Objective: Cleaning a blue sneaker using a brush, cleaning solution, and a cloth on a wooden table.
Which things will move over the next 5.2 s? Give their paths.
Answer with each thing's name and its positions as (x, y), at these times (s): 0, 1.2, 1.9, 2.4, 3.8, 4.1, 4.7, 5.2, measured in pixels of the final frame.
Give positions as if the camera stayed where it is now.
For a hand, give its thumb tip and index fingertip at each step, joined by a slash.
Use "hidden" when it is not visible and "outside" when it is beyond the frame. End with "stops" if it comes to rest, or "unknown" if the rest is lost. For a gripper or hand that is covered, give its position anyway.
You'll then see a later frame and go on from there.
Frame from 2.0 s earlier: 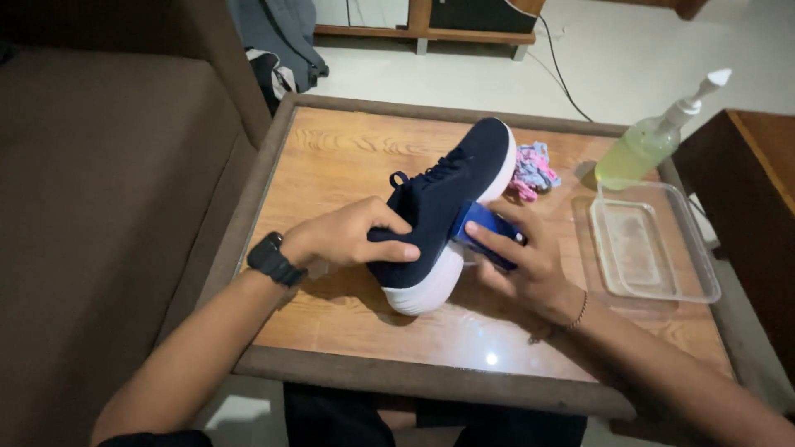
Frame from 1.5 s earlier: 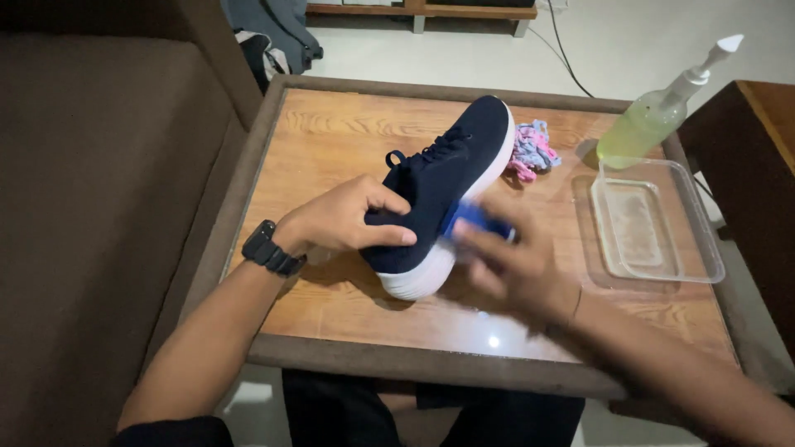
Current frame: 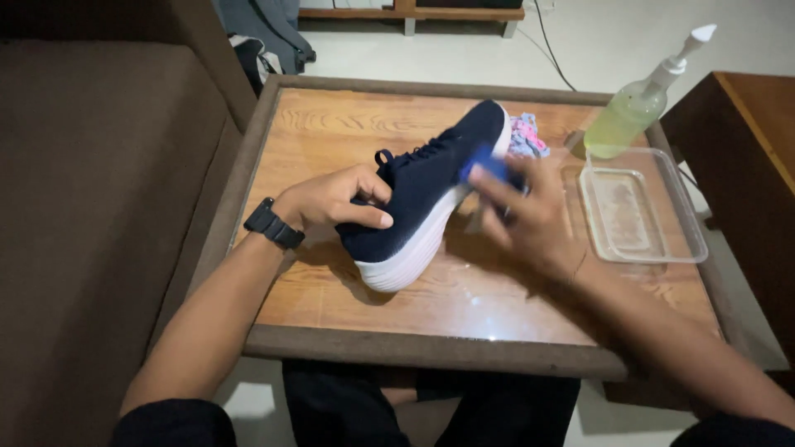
navy sneaker with white sole: (422, 194) (414, 201) (412, 202) (414, 201) (397, 204) (399, 203) (414, 198) (415, 196)
blue rectangular shoe brush: (492, 171) (496, 161) (502, 156) (498, 165) (548, 218) stops
pink and blue cloth: (527, 137) (527, 137) (527, 137) (527, 137) (504, 138) (516, 134) (486, 172) (432, 264)
left hand: (393, 213)/(383, 225) (384, 223)/(354, 222) (382, 224)/(353, 223) (383, 224)/(350, 221) (376, 221)/(360, 226) (380, 224)/(353, 226) (388, 226)/(352, 224) (383, 220)/(348, 220)
right hand: (486, 202)/(476, 179) (493, 190)/(478, 165) (498, 183)/(483, 159) (490, 198)/(476, 169) (489, 163)/(482, 135) (510, 165)/(515, 122) (469, 196)/(472, 164) (426, 305)/(409, 278)

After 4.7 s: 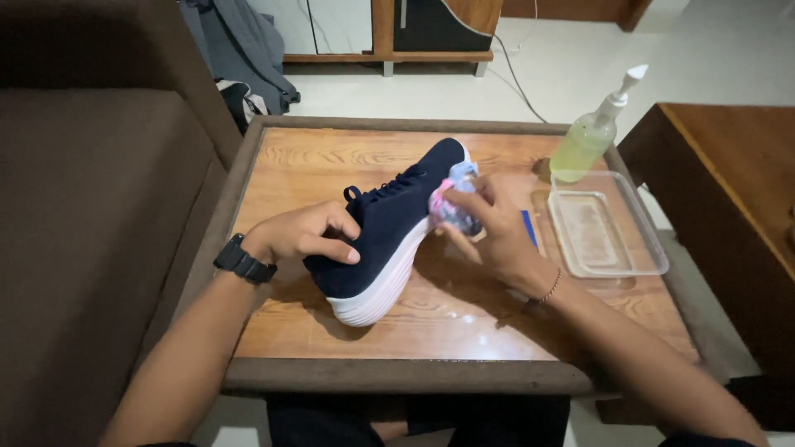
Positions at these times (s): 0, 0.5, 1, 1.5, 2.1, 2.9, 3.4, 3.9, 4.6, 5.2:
pink and blue cloth: (455, 202) (405, 290) (420, 233) (416, 260) (404, 294) (385, 308) (403, 300) (438, 255) (402, 299) (386, 308)
left hand: (365, 256)/(331, 256) (360, 251)/(327, 252) (361, 248)/(327, 250) (370, 252)/(339, 252) (380, 257)/(347, 265) (381, 256)/(353, 265) (383, 255)/(353, 265) (380, 252)/(347, 263) stops
right hand: (442, 225)/(442, 195) (403, 331)/(385, 305) (427, 252)/(433, 219) (406, 238)/(403, 227) (423, 339)/(386, 319) (392, 357)/(376, 334) (408, 344)/(388, 322) (442, 288)/(427, 256) (419, 340)/(395, 317) (397, 363)/(373, 333)

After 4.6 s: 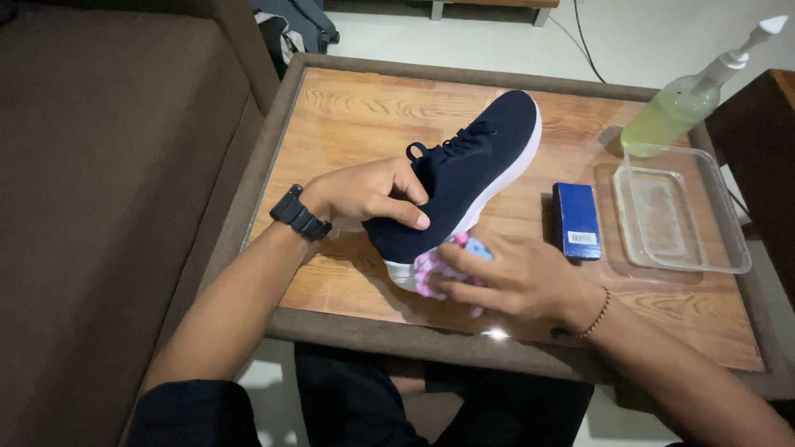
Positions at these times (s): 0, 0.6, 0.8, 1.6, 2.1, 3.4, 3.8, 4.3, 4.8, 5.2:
pink and blue cloth: (448, 268) (433, 276) (438, 273) (535, 206) (440, 231) (493, 212) (466, 246) (536, 155) (483, 214) (453, 250)
left hand: (431, 219)/(390, 222) (431, 219)/(388, 219) (433, 218)/(393, 222) (427, 214)/(384, 216) (421, 212)/(380, 210) (422, 214)/(377, 213) (421, 214)/(376, 212) (408, 214)/(381, 218) (405, 214)/(383, 221) (406, 214)/(381, 225)
right hand: (464, 313)/(438, 286) (441, 336)/(414, 300) (453, 328)/(422, 289) (523, 224)/(512, 210) (434, 263)/(413, 246) (475, 238)/(473, 236) (466, 262)/(453, 259) (526, 156)/(520, 143) (471, 221)/(476, 217) (444, 272)/(428, 260)

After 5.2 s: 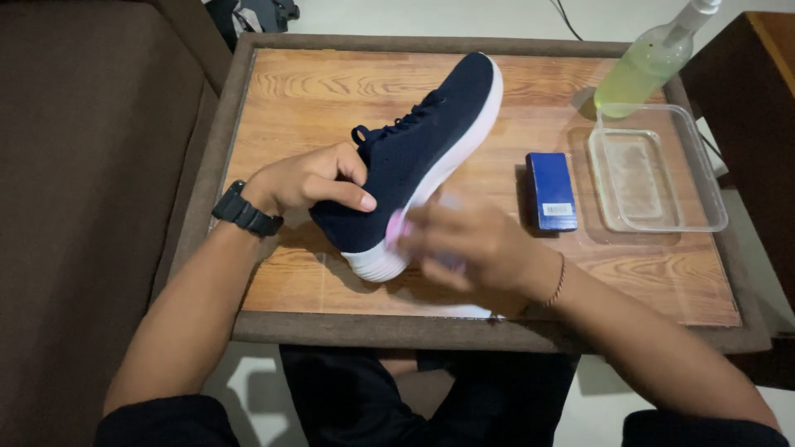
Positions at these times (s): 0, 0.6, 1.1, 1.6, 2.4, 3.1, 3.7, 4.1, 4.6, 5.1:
navy sneaker with white sole: (406, 165) (408, 165) (404, 168) (403, 168) (405, 179) (390, 168) (389, 162) (401, 147) (406, 148) (362, 206)
pink and blue cloth: (420, 236) (440, 225) (448, 212) (460, 187) (576, 115) (561, 80) (538, 110) (541, 121) (526, 130) (518, 139)
left hand: (372, 200)/(346, 214) (371, 201)/(341, 212) (372, 201)/(341, 211) (372, 199)/(338, 209) (357, 199)/(359, 198) (335, 190)/(337, 174) (320, 189)/(329, 167) (301, 150)/(320, 116) (416, 118)/(368, 115) (375, 140)/(364, 151)
right hand: (412, 260)/(395, 248) (430, 241)/(426, 238) (441, 229)/(445, 221) (451, 201)/(461, 195) (579, 102)/(584, 90) (553, 76)/(551, 68) (527, 114)/(526, 113) (525, 121)/(521, 117) (506, 138)/(503, 125) (509, 134)/(499, 117)

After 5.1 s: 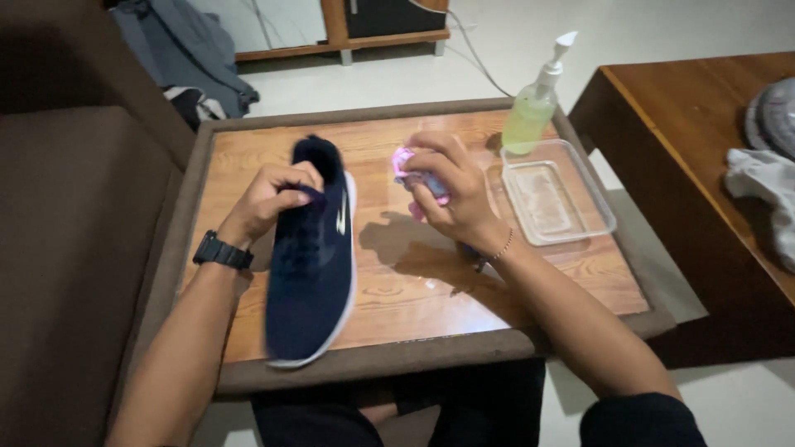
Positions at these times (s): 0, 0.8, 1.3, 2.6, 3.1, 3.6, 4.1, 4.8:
pink and blue cloth: (420, 180) (394, 183) (370, 208) (304, 299) (337, 260) (386, 178) (415, 143) (390, 185)
left hand: (315, 196)/(309, 206) (351, 203)/(333, 208) (341, 196)/(322, 206) (350, 201)/(327, 209) stops
right hand: (412, 177)/(403, 166) (414, 159)/(396, 136) (357, 243)/(339, 208) (298, 334)/(288, 332) (336, 302)/(317, 298) (394, 190)/(381, 188) (436, 169)/(417, 115) (404, 208)/(383, 149)

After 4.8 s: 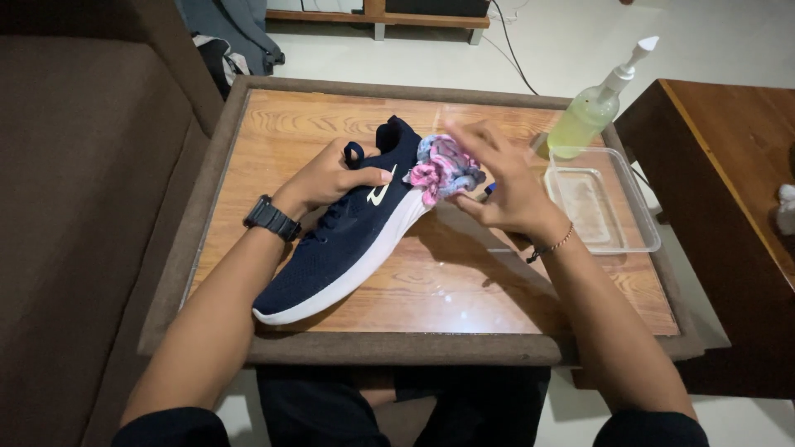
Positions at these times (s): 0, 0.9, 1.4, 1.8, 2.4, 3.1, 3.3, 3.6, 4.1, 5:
pink and blue cloth: (443, 170) (414, 196) (446, 176) (443, 183) (434, 198) (440, 191) (459, 175) (431, 198) (416, 211) (413, 202)
right hand: (452, 196)/(446, 131) (411, 227)/(394, 228) (440, 194)/(428, 188) (434, 204)/(424, 202) (426, 219)/(416, 216) (428, 210)/(421, 205) (452, 186)/(440, 183) (426, 216)/(415, 211) (403, 234)/(387, 226) (397, 239)/(384, 236)

